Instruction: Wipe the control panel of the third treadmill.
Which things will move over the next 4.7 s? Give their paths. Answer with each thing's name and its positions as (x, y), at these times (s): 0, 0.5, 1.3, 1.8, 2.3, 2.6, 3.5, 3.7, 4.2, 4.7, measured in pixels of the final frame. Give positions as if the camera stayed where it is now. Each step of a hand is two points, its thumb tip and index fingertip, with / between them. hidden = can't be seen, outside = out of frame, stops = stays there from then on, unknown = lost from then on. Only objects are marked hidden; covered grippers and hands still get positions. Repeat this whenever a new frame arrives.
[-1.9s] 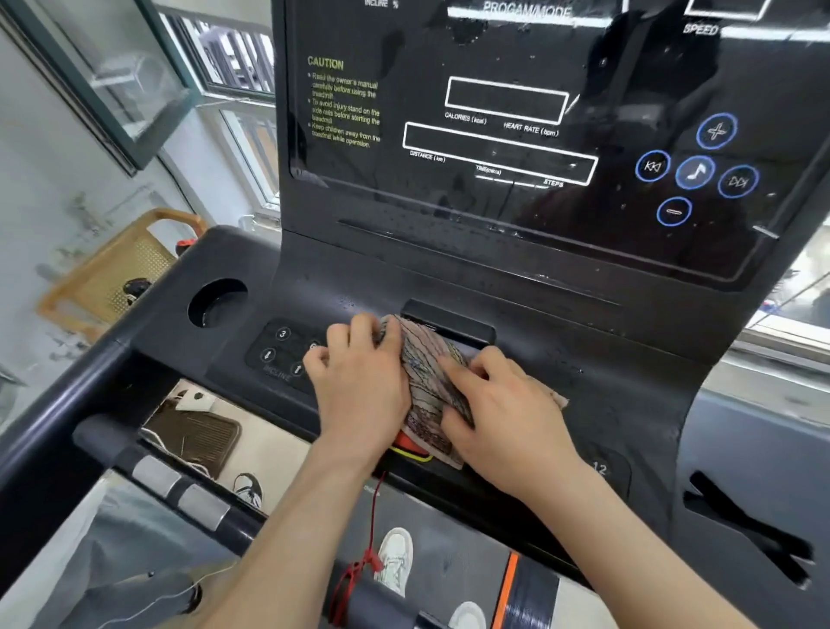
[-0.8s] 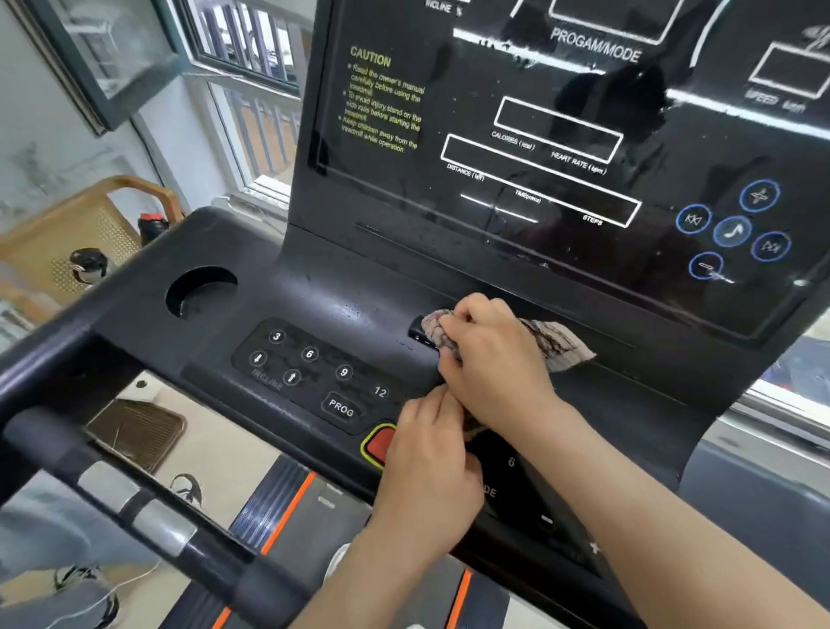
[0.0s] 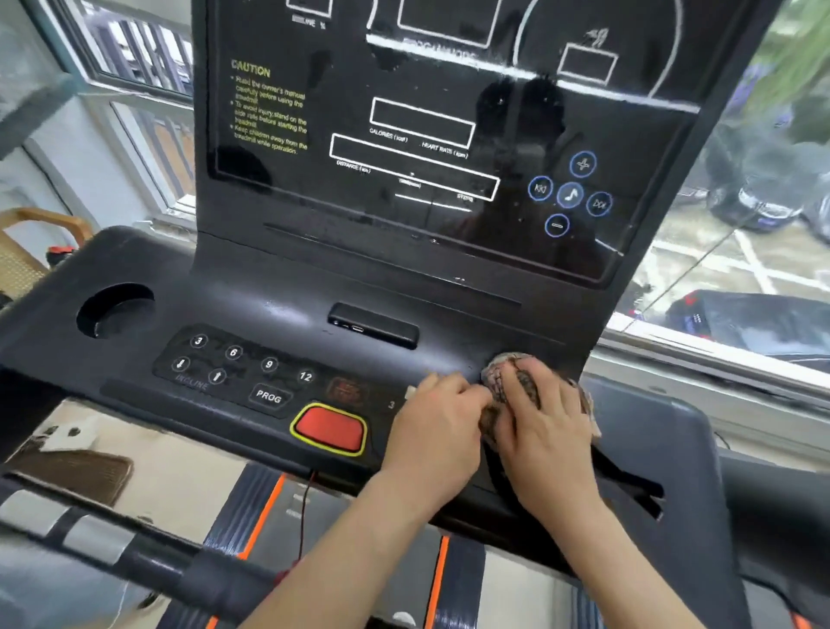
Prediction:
striped cleaning cloth: (512, 383) (549, 400) (615, 243) (584, 254) outside (557, 218) (251, 147) (306, 174) (266, 76) (172, 254)
left hand: (469, 419)/(481, 414) (523, 449)/(519, 420) (581, 341)/(585, 269) (546, 321)/(542, 269) (545, 96)/(543, 16) (501, 306)/(501, 244) (210, 224)/(217, 197) (264, 238)/(260, 195) (257, 180)/(234, 152) (179, 283)/(171, 302)
right hand: (505, 403)/(503, 370) (542, 423)/(562, 395) (607, 259)/(673, 220) (563, 276)/(612, 241) (577, 12)/outside (515, 260)/(533, 195) (233, 206)/(222, 152) (288, 223)/(276, 169) (250, 140)/(235, 70) (174, 255)/(199, 252)

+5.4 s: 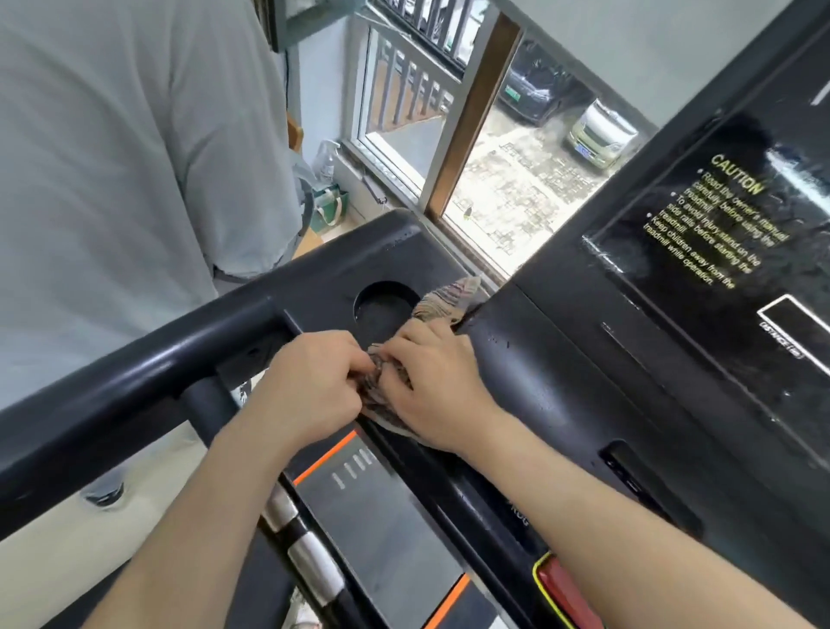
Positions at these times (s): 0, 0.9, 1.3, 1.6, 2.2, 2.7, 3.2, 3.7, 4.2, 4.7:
striped cleaning cloth: (409, 344) (458, 303) (573, 201) (760, 29) (617, 215) (638, 223) (679, 199) outside (797, 262) (739, 244)
left hand: (347, 380)/(363, 386) (420, 358)/(420, 351) (504, 277)/(536, 284) (664, 138)/(687, 87) (616, 163)/(578, 173) (572, 103)/(563, 104) (711, 197)/(662, 124) outside outside (755, 152)/(762, 134)
right hand: (391, 359)/(385, 362) (445, 357)/(448, 330) (532, 257)/(555, 240) (681, 125)/(695, 57) (735, 134)/(695, 113) (754, 104)/(725, 132) (779, 130)/(802, 90) outside outside (715, 266)/(784, 182)

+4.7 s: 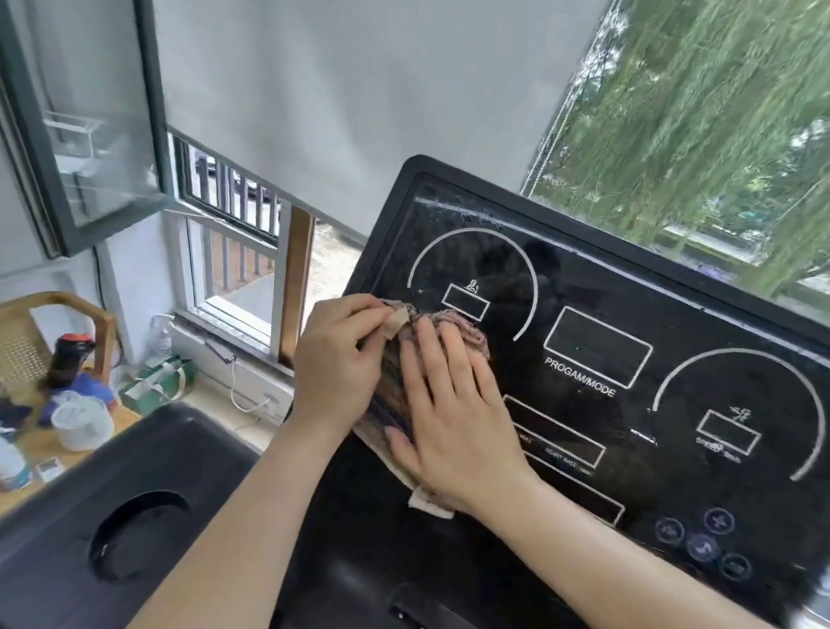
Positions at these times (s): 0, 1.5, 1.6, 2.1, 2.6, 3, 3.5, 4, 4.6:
striped cleaning cloth: (409, 383) (361, 320) (380, 232) (384, 247) (425, 207) (497, 242) (566, 271) (483, 237) (743, 379)
left hand: (388, 320)/(391, 306) (312, 326)/(334, 367) (315, 325)/(334, 369) (313, 324)/(336, 365) (311, 327)/(333, 366) (311, 325)/(334, 367) (310, 326)/(329, 363) (371, 252)/(374, 271) (750, 303)/(747, 279)
right hand: (402, 402)/(419, 333) (318, 271)/(356, 270) (355, 182)/(398, 188) (364, 190)/(393, 191) (389, 211)/(453, 197) (440, 230)/(493, 228) (520, 229)/(554, 238) (455, 218)/(509, 220) (719, 303)/(711, 293)

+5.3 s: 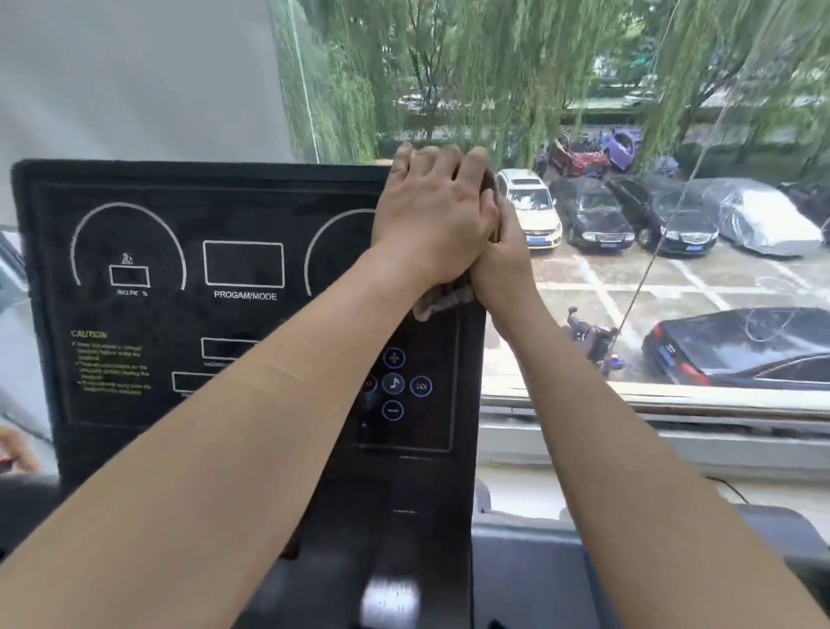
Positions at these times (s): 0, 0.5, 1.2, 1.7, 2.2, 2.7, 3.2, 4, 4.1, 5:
striped cleaning cloth: (451, 288) (458, 418) (455, 366) (429, 218) (393, 284) (317, 402) (223, 223) (154, 222) (125, 228) (63, 238)
left hand: (485, 188)/(481, 152) (472, 490)/(484, 438) (453, 430)/(456, 367) (419, 257)/(403, 206) (369, 347)/(343, 298) (282, 455)/(277, 421) (193, 288)/(188, 256) (127, 260)/(94, 213) (93, 268)/(64, 225) (48, 347)/(18, 297)
right hand: (468, 203)/(462, 203) (443, 472)/(451, 434) (440, 408)/(462, 375) (435, 226)/(453, 164) (371, 300)/(361, 221) (311, 451)/(295, 393) (210, 221)/(200, 146) (114, 225)/(104, 116) (83, 229)/(67, 126) (13, 290)/(1, 227)

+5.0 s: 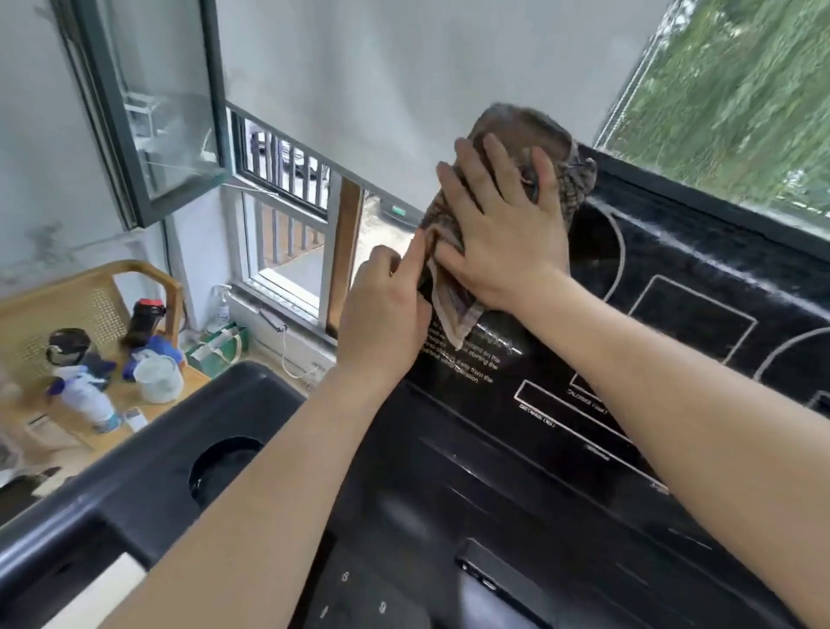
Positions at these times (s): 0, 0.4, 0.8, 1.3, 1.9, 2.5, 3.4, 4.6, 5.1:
striped cleaning cloth: (493, 208) (393, 384) (530, 513) (448, 456) outside outside (577, 595) (397, 467) (488, 519)
left hand: (412, 298)/(414, 240) (347, 469)/(359, 442) (447, 518)/(451, 474) (417, 453)/(422, 428) outside (630, 569)/(626, 588) (575, 548)/(566, 546) (396, 437)/(399, 432) (501, 535)/(502, 502)
right hand: (429, 237)/(438, 171) (372, 438)/(365, 384) (532, 531)/(504, 493) (447, 482)/(433, 461) outside outside (615, 602)/(605, 563) (421, 467)/(418, 457) (529, 570)/(524, 521)

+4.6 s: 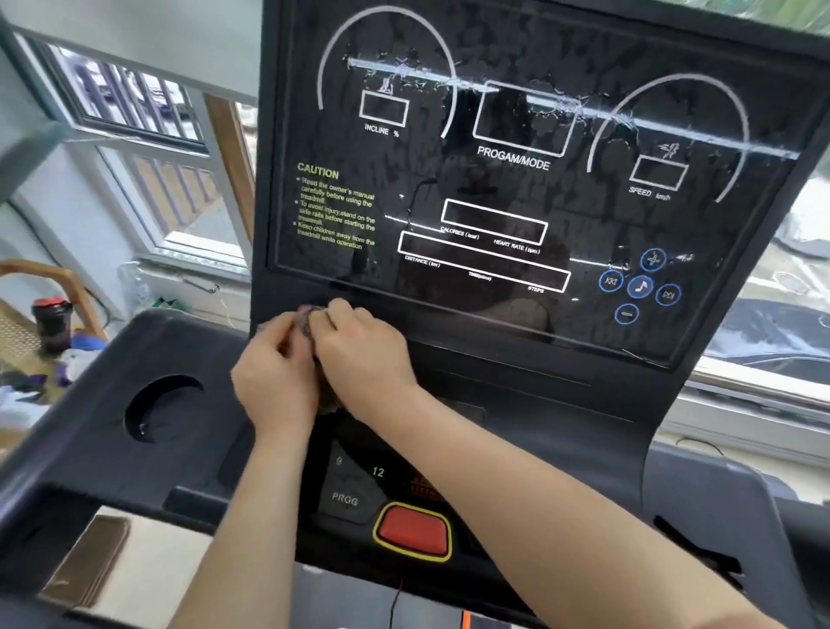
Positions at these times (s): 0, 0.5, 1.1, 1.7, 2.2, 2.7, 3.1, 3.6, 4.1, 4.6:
striped cleaning cloth: (314, 344) (407, 360) (563, 395) (595, 403) (486, 377) (361, 335) (581, 392) (588, 482) (660, 610) (648, 526)
left hand: (302, 318)/(308, 315) (419, 367)/(415, 342) (568, 428)/(563, 394) (610, 444)/(593, 404) (466, 408)/(462, 362) (353, 358)/(358, 317) (593, 416)/(586, 418) (568, 468)/(566, 428) (629, 572)/(624, 540) (635, 571)/(627, 548)
right hand: (335, 337)/(333, 331) (451, 387)/(440, 353) (548, 462)/(575, 408) (585, 458)/(613, 402) (465, 439)/(479, 401) (374, 379)/(369, 354) (572, 489)/(579, 488) (642, 495)/(612, 459) (697, 595)/(650, 553) (651, 569)/(643, 497)

